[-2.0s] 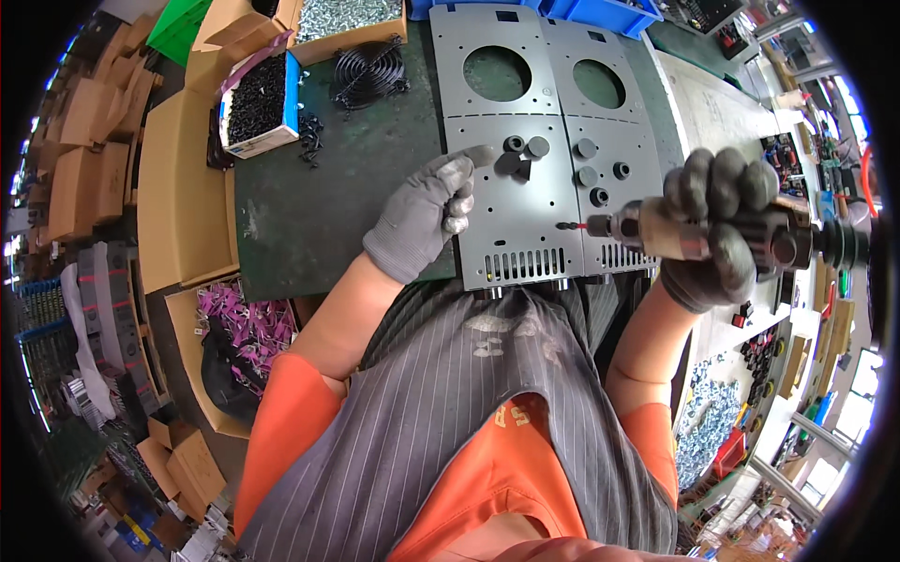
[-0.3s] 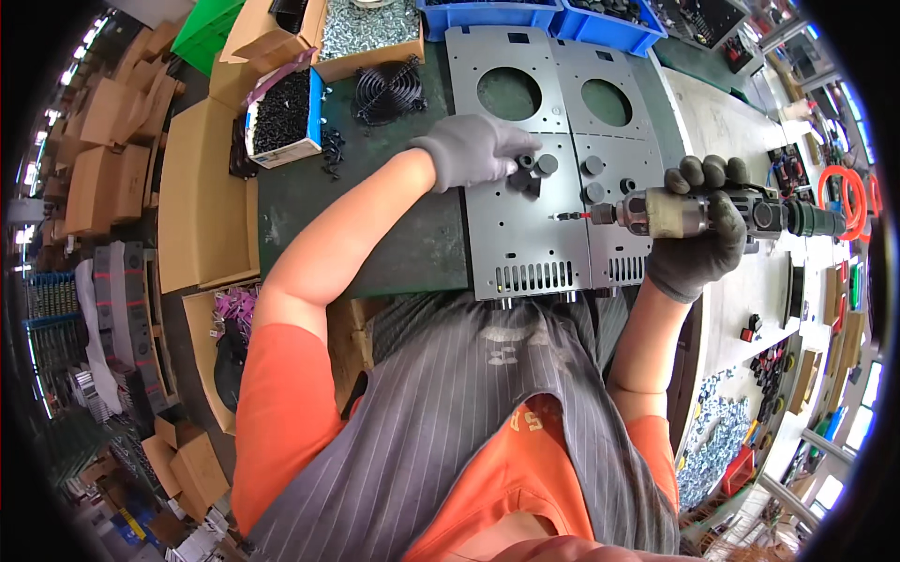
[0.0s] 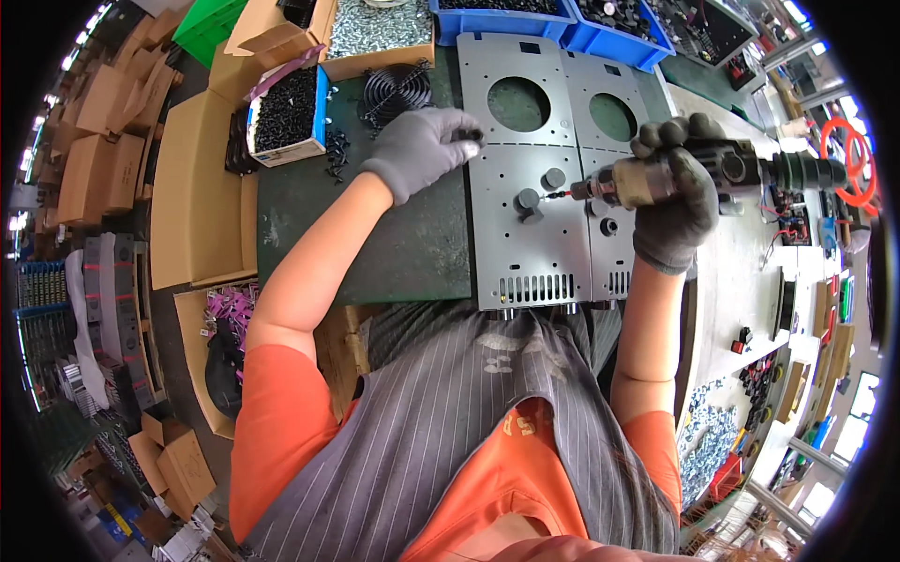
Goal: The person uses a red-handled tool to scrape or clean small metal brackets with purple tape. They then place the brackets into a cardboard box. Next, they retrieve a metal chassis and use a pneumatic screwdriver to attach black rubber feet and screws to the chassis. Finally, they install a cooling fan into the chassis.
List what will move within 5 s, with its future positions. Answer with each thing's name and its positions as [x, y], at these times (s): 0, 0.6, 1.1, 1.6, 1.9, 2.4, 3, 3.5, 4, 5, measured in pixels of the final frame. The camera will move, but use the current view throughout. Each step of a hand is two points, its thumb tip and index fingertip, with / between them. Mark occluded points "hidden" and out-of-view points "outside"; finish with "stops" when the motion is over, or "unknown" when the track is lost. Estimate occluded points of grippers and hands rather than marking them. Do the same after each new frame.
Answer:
pneumatic screwdriver: [696, 174] [557, 48] [540, 54] [603, 60] [672, 147] [729, 253] [735, 290] [731, 295] [733, 256] [684, 108]
black rubber foot: [472, 136] [482, 156] stops
handful of silver screws: hidden hidden hidden hidden hidden [509, 253] [530, 288] [544, 288] hidden hidden
left hand: [481, 154]/[484, 135] [491, 171]/[486, 147] [502, 167]/[498, 149] [510, 157]/[507, 129] [469, 126]/[490, 127] [523, 223]/[551, 218] [549, 237]/[563, 287] [570, 263]/[577, 287] [574, 254]/[579, 283] [570, 171]/[560, 153]
right hand: [682, 166]/[695, 114] [503, 74]/[507, 42] [509, 76]/[502, 39] [583, 66]/[573, 36] [664, 166]/[657, 93] [707, 267]/[726, 193] [723, 295]/[739, 246] [711, 303]/[731, 255] [740, 262]/[730, 217] [644, 105]/[649, 85]

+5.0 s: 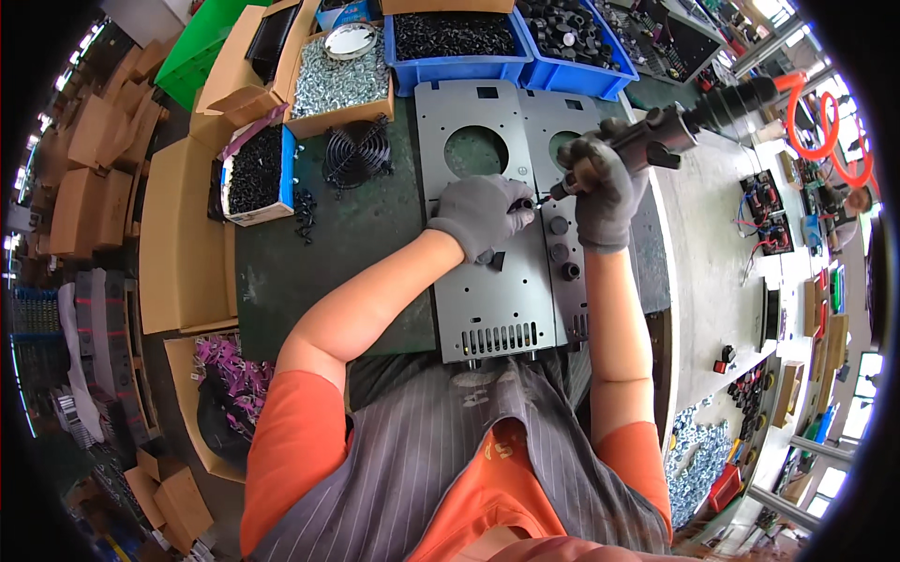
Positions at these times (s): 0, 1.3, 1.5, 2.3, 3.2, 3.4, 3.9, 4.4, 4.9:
pneumatic screwdriver: [640, 143] [697, 290] [700, 316] [718, 307] [678, 152] [641, 126] [611, 123] [686, 178] [720, 321]
black rubber foot: [558, 225] [558, 225] [558, 225] [558, 225] [550, 202] [548, 203] [555, 206] stops
handful of silver screws: hidden hidden hidden hidden hidden hidden hidden [459, 240] [514, 305]
left hand: [530, 216]/[521, 197] [496, 245]/[499, 279] [518, 262]/[511, 303] [551, 250]/[549, 228] [552, 213]/[549, 194] [552, 213]/[543, 198] [532, 162]/[535, 158] [473, 205]/[490, 188] [537, 266]/[557, 268]
right hand: [597, 146]/[603, 123] [682, 304]/[693, 224] [694, 324]/[711, 245] [715, 311]/[715, 256] [636, 153]/[640, 130] [588, 144]/[594, 123] [568, 148]/[567, 124] [647, 185]/[645, 133] [701, 335]/[721, 259]

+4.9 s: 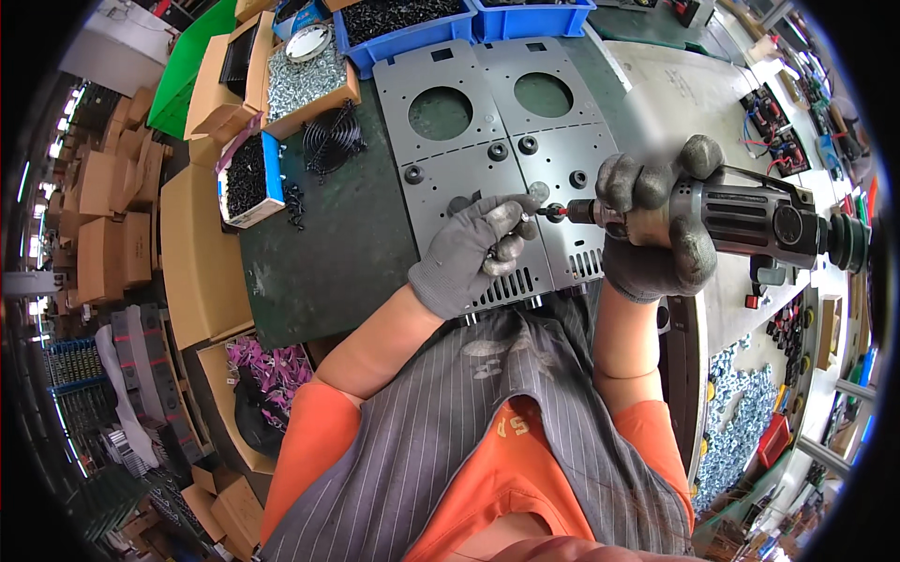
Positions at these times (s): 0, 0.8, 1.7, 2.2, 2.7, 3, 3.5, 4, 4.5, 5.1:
pneumatic screwdriver: [710, 219] [733, 212] [670, 63] [650, 60] [689, 71] [712, 215] [707, 293] [742, 260] [759, 255] [728, 216]
black rubber foot: [578, 178] [578, 178] [595, 133] stops
black rubber foot: [555, 212] [555, 212] [555, 212] [555, 212] [555, 212] [555, 212] [555, 212] [557, 213] [639, 251] [649, 246]
handful of silver screws: [494, 250] hidden hidden hidden hidden [507, 256] [517, 280] hidden hidden hidden
left hand: [508, 205]/[534, 205] [579, 195]/[577, 181] [597, 144]/[594, 133] [584, 105]/[586, 100] [508, 144]/[530, 150] [522, 222]/[548, 223] [535, 241]/[565, 245] [555, 226]/[559, 197] [640, 258]/[636, 241] [637, 228]/[635, 215]
right hand: [690, 239]/[692, 144] [736, 217]/[723, 160] [631, 72]/[635, 54] [616, 75]/[613, 61] [661, 73]/[651, 43] [712, 239]/[707, 149] [668, 335]/[709, 251] [757, 269]/[747, 217] [736, 249]/[749, 207] [674, 235]/[684, 199]

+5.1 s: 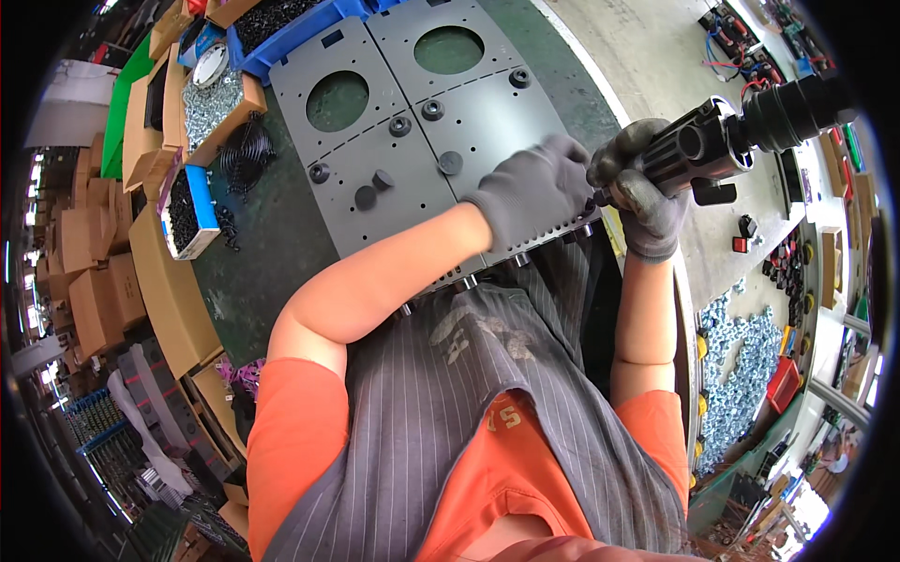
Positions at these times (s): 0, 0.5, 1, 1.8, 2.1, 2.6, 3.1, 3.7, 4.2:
pneumatic screwdriver: [689, 152] [735, 191] [666, 246] [697, 206] [684, 238] [608, 228] [589, 203] [639, 216] [583, 225]
black rubber foot: [450, 163] [450, 163] [450, 163] hidden hidden [509, 245] [502, 245] [492, 245] [492, 245]
handful of silver screws: hidden [467, 231] [458, 257] hidden hidden hidden hidden [427, 237] [421, 262]
left hand: [579, 179]/[577, 162] [480, 180]/[516, 178] [471, 209]/[513, 208] [475, 187]/[472, 169] [502, 240]/[503, 208] [513, 258]/[495, 237] [508, 247]/[490, 234] [426, 192]/[461, 188] [426, 218]/[464, 211]
right hand: [618, 183]/[627, 137] [713, 209]/[712, 112] [636, 281]/[652, 149] [710, 219]/[683, 147] [668, 254]/[664, 163] [521, 241]/[550, 168] [497, 252]/[511, 173] [605, 250]/[591, 117] [558, 270]/[538, 113]

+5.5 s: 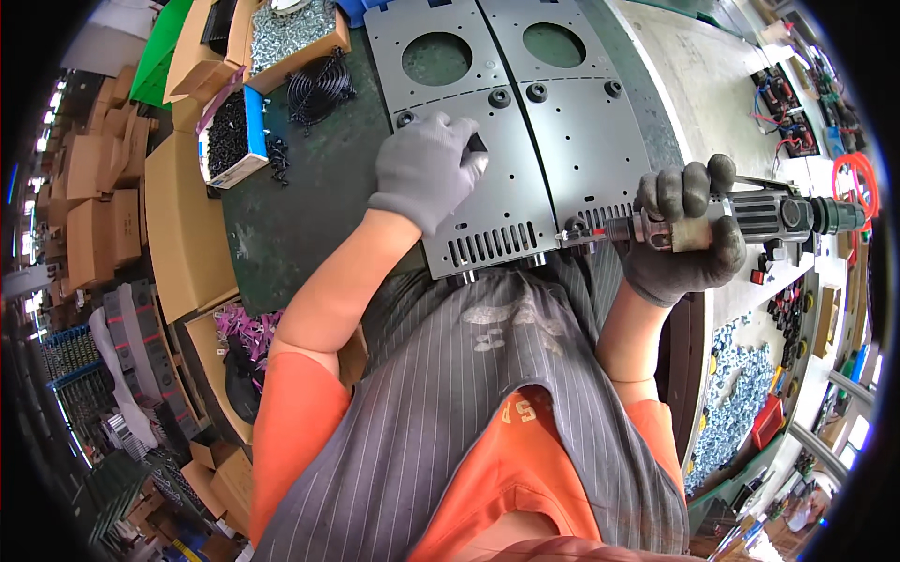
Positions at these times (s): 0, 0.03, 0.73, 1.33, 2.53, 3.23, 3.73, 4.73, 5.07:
pneumatic screwdriver: [731, 221] [731, 220] [684, 230] [643, 202] [694, 215] [676, 193] [573, 214] [503, 217] [504, 216]
black rubber foot: [457, 155] [457, 155] [457, 155] [457, 155] [457, 155] [450, 216] [445, 258] hidden hidden
black rubber foot: [475, 143] [476, 144] [546, 237] hidden [538, 236] stops
left hand: [489, 161]/[478, 135] [483, 159]/[473, 135] [547, 249]/[546, 219] [546, 246]/[529, 222] [504, 200]/[532, 198] [465, 202]/[456, 200] [461, 275]/[456, 240] [471, 270]/[449, 252] [471, 273]/[447, 251]
right hand: [736, 239]/[728, 165] [735, 238]/[726, 163] [632, 237]/[658, 165] [564, 233]/[586, 179] [676, 251]/[686, 144] [672, 214]/[656, 123] [532, 249]/[527, 157] [437, 274]/[431, 225] [430, 278]/[428, 226]

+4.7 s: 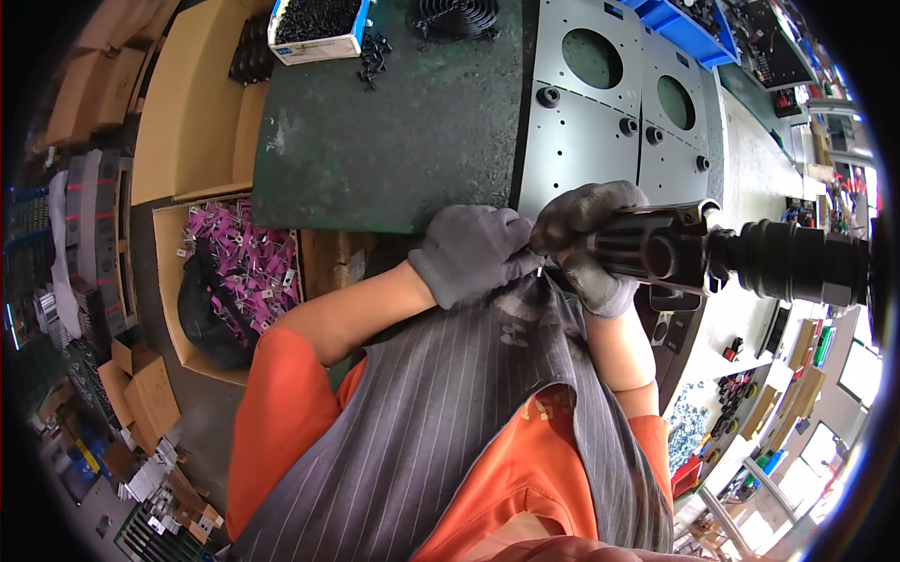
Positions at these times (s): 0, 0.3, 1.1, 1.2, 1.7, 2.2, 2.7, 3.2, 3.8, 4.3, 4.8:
pneumatic screwdriver: [654, 247] [643, 243] [712, 265] [711, 265] [712, 253] [716, 262] [711, 260] [734, 262] [786, 256] [775, 231] [781, 182]
small black screw: hidden hidden hidden hidden hidden hidden hidden hidden hidden [615, 188] [646, 150]
left hand: [538, 263]/[515, 235] [533, 265]/[509, 232] outside outside [315, 36]/[314, 1] [318, 7]/[319, 0] outside [497, 94]/[527, 73] [603, 162]/[618, 152] [606, 169]/[622, 169] [598, 183]/[620, 165]
right hand: [555, 265]/[580, 219] [551, 267]/[580, 219] [676, 287]/[674, 220] [673, 287]/[671, 221] [679, 266]/[676, 207] [684, 276]/[678, 217] [683, 278]/[678, 213] [707, 280]/[705, 214] [779, 276]/[793, 202] [759, 236]/[784, 172] [781, 178]/[776, 134]

